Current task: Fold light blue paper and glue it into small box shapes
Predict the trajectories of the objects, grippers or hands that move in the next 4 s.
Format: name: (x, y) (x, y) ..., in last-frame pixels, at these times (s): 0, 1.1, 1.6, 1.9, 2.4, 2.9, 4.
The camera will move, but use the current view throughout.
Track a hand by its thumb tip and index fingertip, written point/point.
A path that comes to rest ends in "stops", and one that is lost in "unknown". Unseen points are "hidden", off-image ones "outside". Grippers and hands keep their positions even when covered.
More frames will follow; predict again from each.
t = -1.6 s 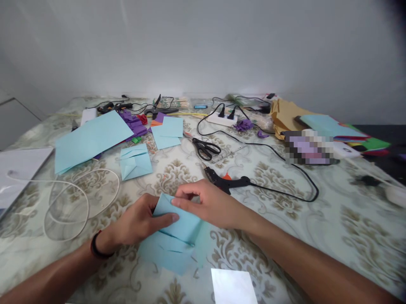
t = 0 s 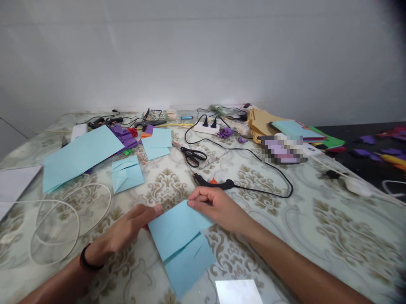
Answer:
folded light blue paper box: (181, 242) (181, 228) (184, 231) (185, 233) (185, 232) (185, 232) (185, 229)
black hot glue gun: (211, 184) (215, 176) (203, 206) (195, 212) (195, 211) (195, 212) (200, 204)
left hand: (167, 214)/(164, 231) (163, 207)/(159, 203) (164, 216)/(168, 203) (167, 222)/(171, 203) (167, 220)/(171, 202) (167, 220)/(171, 203) (166, 217)/(171, 197)
right hand: (184, 205)/(187, 208) (210, 186)/(211, 187) (192, 213)/(204, 216) (188, 217)/(197, 222) (188, 216)/(196, 221) (188, 217)/(196, 222) (194, 209)/(203, 214)

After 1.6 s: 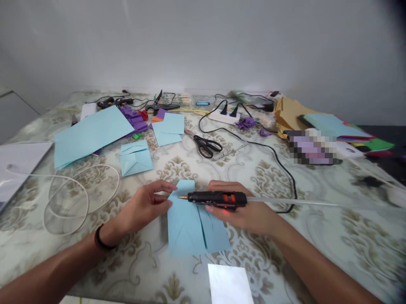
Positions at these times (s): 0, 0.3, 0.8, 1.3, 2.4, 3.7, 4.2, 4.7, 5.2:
folded light blue paper box: (193, 222) (194, 224) (194, 223) (195, 224) (195, 220) (192, 218) (190, 214) (189, 213) (188, 211)
black hot glue gun: (218, 199) (208, 204) (208, 204) (207, 204) (214, 196) (218, 189) (219, 187) (220, 185) (222, 183)
left hand: (173, 204)/(177, 192) (176, 211)/(181, 192) (176, 209)/(181, 191) (176, 209)/(181, 192) (175, 206)/(181, 186) (171, 205)/(177, 182) (171, 202)/(176, 180) (168, 201)/(174, 177) (166, 200)/(172, 176)
right hand: (205, 205)/(218, 209) (199, 209)/(209, 215) (199, 207)/(207, 214) (198, 209)/(207, 215) (206, 201)/(216, 207) (208, 192)/(218, 200) (211, 194)/(220, 199) (213, 191)/(222, 195) (213, 189)/(222, 194)

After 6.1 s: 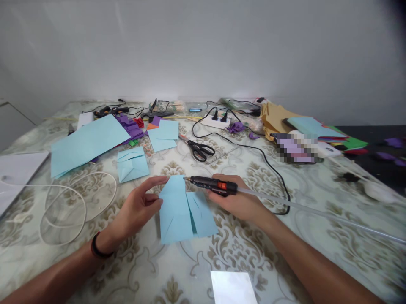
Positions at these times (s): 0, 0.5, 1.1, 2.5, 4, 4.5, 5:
black hot glue gun: (215, 185) (211, 190) (201, 205) (212, 193) (204, 201) (211, 194) (215, 190)
right hand: (207, 192)/(214, 194) (207, 195)/(215, 199) (195, 206)/(205, 211) (205, 195)/(217, 201) (203, 205)/(214, 207) (209, 197)/(220, 201) (211, 191)/(221, 199)

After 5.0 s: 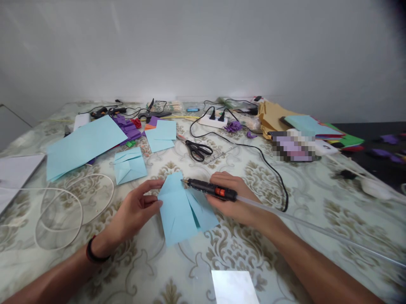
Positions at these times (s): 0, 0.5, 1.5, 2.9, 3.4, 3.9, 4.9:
folded light blue paper box: (183, 211) (183, 210) (183, 210) (190, 247) (185, 227) (173, 229) (169, 234)
black hot glue gun: (213, 190) (209, 194) (212, 191) (219, 174) stops
left hand: (163, 201)/(166, 185) (162, 200)/(164, 184) (163, 199)/(165, 184) (170, 212)/(180, 216) (178, 223)/(175, 207) (177, 220)/(172, 209) (176, 216)/(171, 222)
right hand: (209, 192)/(219, 199) (209, 198)/(216, 203) (208, 194)/(217, 200) (185, 222)/(182, 218) (181, 217)/(197, 215) (177, 225)/(173, 214) (182, 209)/(199, 221)

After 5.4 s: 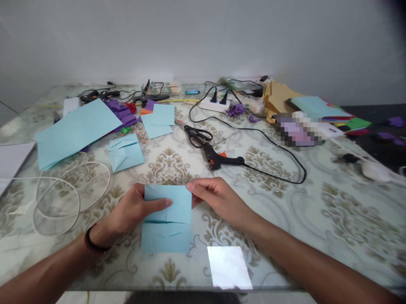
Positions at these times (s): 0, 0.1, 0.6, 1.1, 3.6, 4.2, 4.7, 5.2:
folded light blue paper box: (167, 219) (167, 213) (169, 208) (162, 190) (174, 185) (183, 207) (181, 216) (169, 205)
left hand: (173, 201)/(168, 206) (172, 197)/(169, 203) (173, 202)/(168, 195) (164, 184)/(162, 182) unknown
right hand: (183, 187)/(189, 203) (180, 194)/(191, 204) (173, 201)/(188, 212) (174, 203)/(179, 178) (187, 192)/(182, 178) (201, 195)/(186, 194) (205, 206)/(185, 207) (193, 201)/(179, 200)

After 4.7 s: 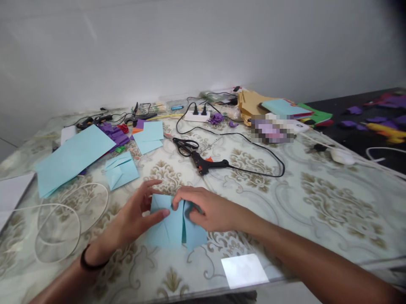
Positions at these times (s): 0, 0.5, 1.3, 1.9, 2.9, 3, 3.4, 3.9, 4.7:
folded light blue paper box: (174, 222) (163, 214) (168, 200) (166, 211) (170, 221) (169, 222) (163, 223) (162, 232) (160, 228)
left hand: (166, 211)/(162, 184) (159, 209)/(155, 187) (153, 205)/(158, 185) (154, 203)/(159, 197) (164, 214)/(170, 195) (164, 214)/(167, 188) (164, 212)/(159, 209) (167, 218)/(155, 231) (164, 211)/(159, 223)
right hand: (196, 210)/(177, 213) (184, 206)/(172, 208) (189, 189)/(188, 192) (181, 204)/(176, 205) (181, 220)/(176, 195) (180, 220)/(174, 191) (170, 211)/(177, 211) (167, 213)/(183, 217) (170, 200)/(181, 214)

